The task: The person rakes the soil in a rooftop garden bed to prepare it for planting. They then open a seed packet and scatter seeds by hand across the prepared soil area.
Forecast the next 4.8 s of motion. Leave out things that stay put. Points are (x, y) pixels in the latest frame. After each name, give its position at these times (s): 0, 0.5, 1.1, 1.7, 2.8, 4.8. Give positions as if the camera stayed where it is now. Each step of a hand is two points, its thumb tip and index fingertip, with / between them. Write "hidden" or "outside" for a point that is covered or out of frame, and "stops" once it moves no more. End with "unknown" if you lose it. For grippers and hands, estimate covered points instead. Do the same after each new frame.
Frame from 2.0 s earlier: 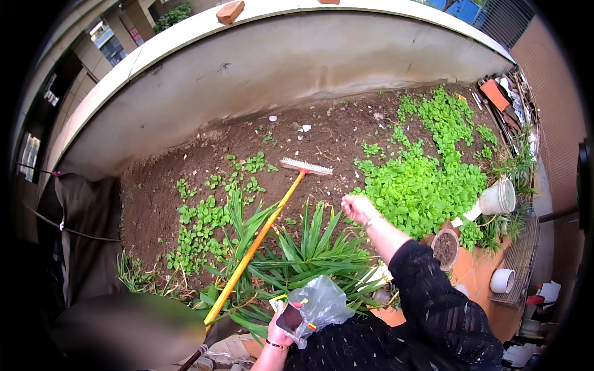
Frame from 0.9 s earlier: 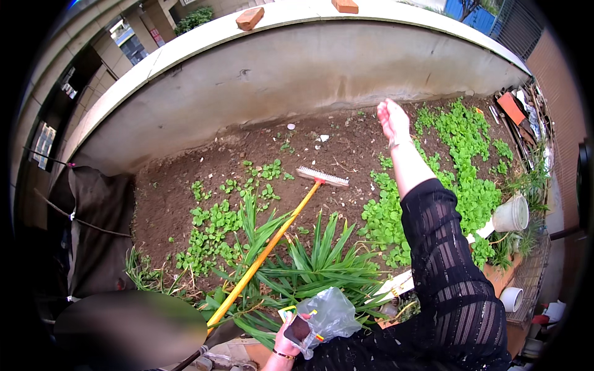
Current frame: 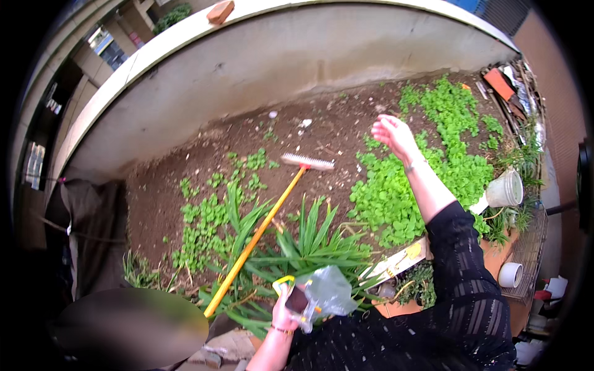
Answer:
seed packet with clear plastic bag: (309, 296) (307, 289) (316, 285) (305, 284) (296, 306) (336, 304)
left hand: (282, 287)/(303, 287) (290, 280)/(308, 275) (296, 283)/(316, 283) (289, 276)/(307, 276) (270, 301)/(287, 302) (327, 298)/(336, 311)
right hand: (382, 123)/(380, 120) (329, 302)/(327, 299) (320, 310)/(322, 307) (307, 296)/(306, 295) (305, 212)/(302, 212) (368, 237)/(366, 238)

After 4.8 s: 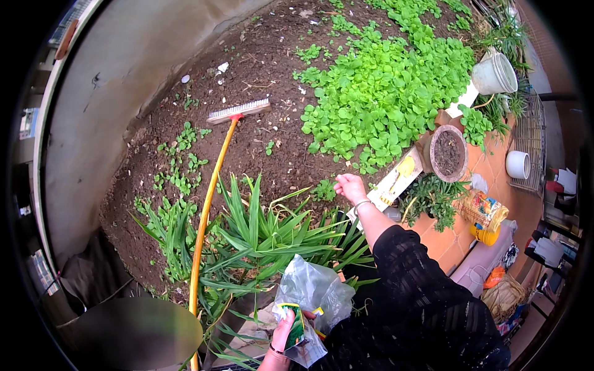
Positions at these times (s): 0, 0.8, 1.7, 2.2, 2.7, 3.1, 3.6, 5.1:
seed packet with clear plastic bag: (306, 311) (304, 308) (291, 318) (280, 324) (270, 300) (278, 297) (275, 285) (265, 310)
left hand: (288, 311)/(311, 317) (288, 307)/(310, 315) (267, 318)/(294, 319) (248, 321)/(275, 321) (241, 299)/(265, 290) (256, 295)/(285, 282) (254, 284)/(283, 274) (229, 311)/(248, 300)
right hand: (337, 181)/(334, 182) (339, 196)/(338, 198) (248, 119)/(251, 126) (207, 190)/(209, 184) (275, 344)/(270, 337) (292, 338)/(296, 327) (293, 320)/(295, 314) (279, 46)/(274, 45)

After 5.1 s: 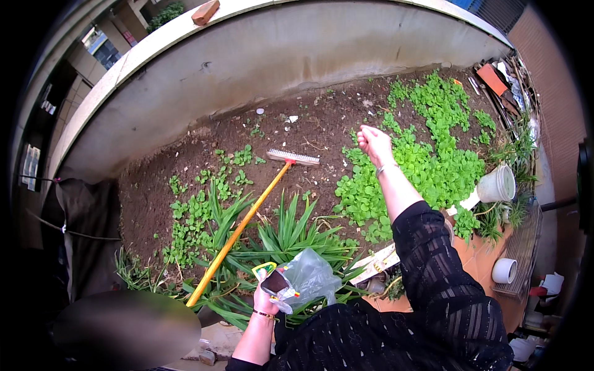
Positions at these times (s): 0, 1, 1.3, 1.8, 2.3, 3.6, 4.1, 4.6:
seed packet with clear plastic bag: (291, 281) (294, 290) (296, 290) (300, 290) (302, 289) (306, 287) (307, 277) (298, 276)
left hand: (263, 273)/(280, 271) (267, 281)/(287, 282) (270, 283)/(291, 285) (275, 281)/(295, 284) (278, 282)/(299, 284) (281, 277)/(302, 280) (281, 263)/(304, 266) (279, 266)/(296, 264)
right hand: (361, 134)/(358, 131) (355, 147)/(351, 146) (328, 211)/(326, 213) (325, 146)/(320, 146) (378, 114)/(376, 109) (351, 197)/(349, 199) (360, 121)/(358, 118) (322, 286)/(323, 284)

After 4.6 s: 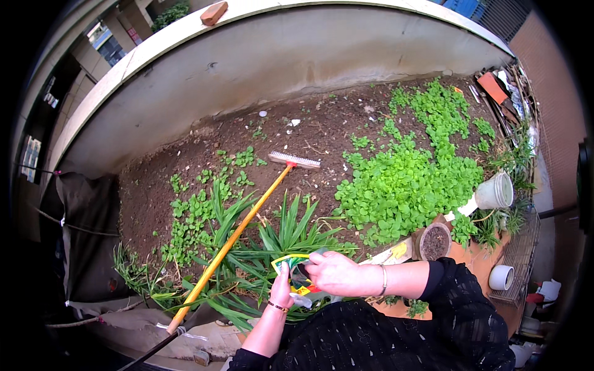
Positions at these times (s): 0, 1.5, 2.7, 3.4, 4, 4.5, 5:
seed packet with clear plastic bag: (300, 275) (305, 262) (294, 284) (300, 287) (302, 289) (308, 288) (308, 288)
left hand: (281, 264)/(298, 262) (281, 257)/(304, 252) (265, 276)/(287, 278) (276, 277)/(298, 280) (279, 278)/(300, 282) (286, 277)/(307, 282) (286, 277)/(307, 282)
right hand: (324, 283)/(325, 281) (296, 275)/(298, 275) (384, 130)/(380, 129) (368, 111)/(363, 108) (360, 183)/(359, 180) (350, 205)/(345, 205) (386, 155)/(384, 152)

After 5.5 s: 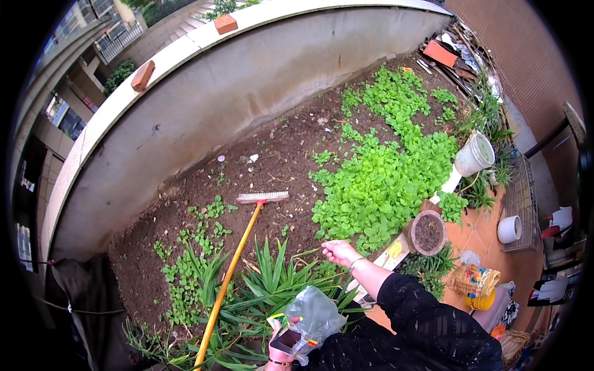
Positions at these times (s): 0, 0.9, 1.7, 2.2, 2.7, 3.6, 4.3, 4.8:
seed packet with clear plastic bag: (299, 328) (296, 329) (304, 325) (306, 310) (302, 314) (302, 313) (307, 317) (312, 319)
left hand: (275, 323)/(298, 322) (272, 322)/(296, 320) (277, 319)/(299, 317) (276, 301)/(298, 295) (285, 310)/(304, 305) (284, 311)/(303, 306) (288, 308)/(305, 306) (290, 314)/(307, 314)
right hand: (327, 241)/(323, 244) (323, 245)/(321, 248) (349, 221)/(346, 221) (348, 228)/(341, 224) (320, 332)/(320, 329) (308, 329)/(310, 327) (316, 310)/(318, 318) (410, 155)/(405, 153)

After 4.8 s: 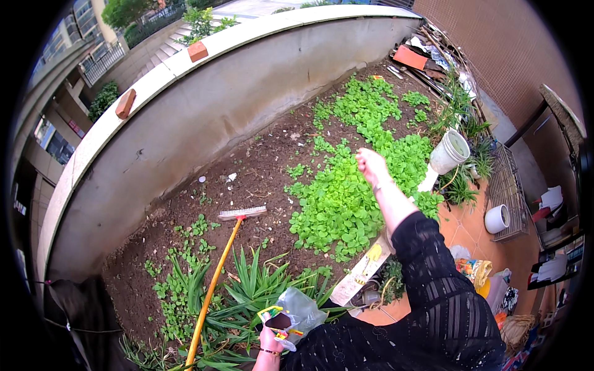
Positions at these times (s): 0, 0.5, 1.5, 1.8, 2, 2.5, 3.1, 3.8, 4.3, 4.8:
seed packet with clear plastic bag: (287, 318) (293, 315) (296, 316) (294, 319) (293, 319) (294, 318) (282, 329) (228, 346) (237, 347) (235, 347)
left hand: (265, 315)/(282, 314) (271, 309)/(293, 310) (272, 309)/(295, 310) (268, 314)/(290, 314) (269, 314)/(291, 313) (269, 313)/(292, 313) (259, 325)/(277, 319) (205, 347)/(216, 337) (223, 344)/(238, 336) (218, 345)/(232, 337)
right hand: (362, 159)/(358, 157) (341, 241)/(337, 242) (338, 248)/(334, 250) (358, 148)/(356, 147) (356, 140)/(353, 139) (339, 222)/(335, 221) (299, 222)/(300, 228) (171, 339)/(170, 338) (244, 359)/(245, 356) (244, 354)/(245, 352)

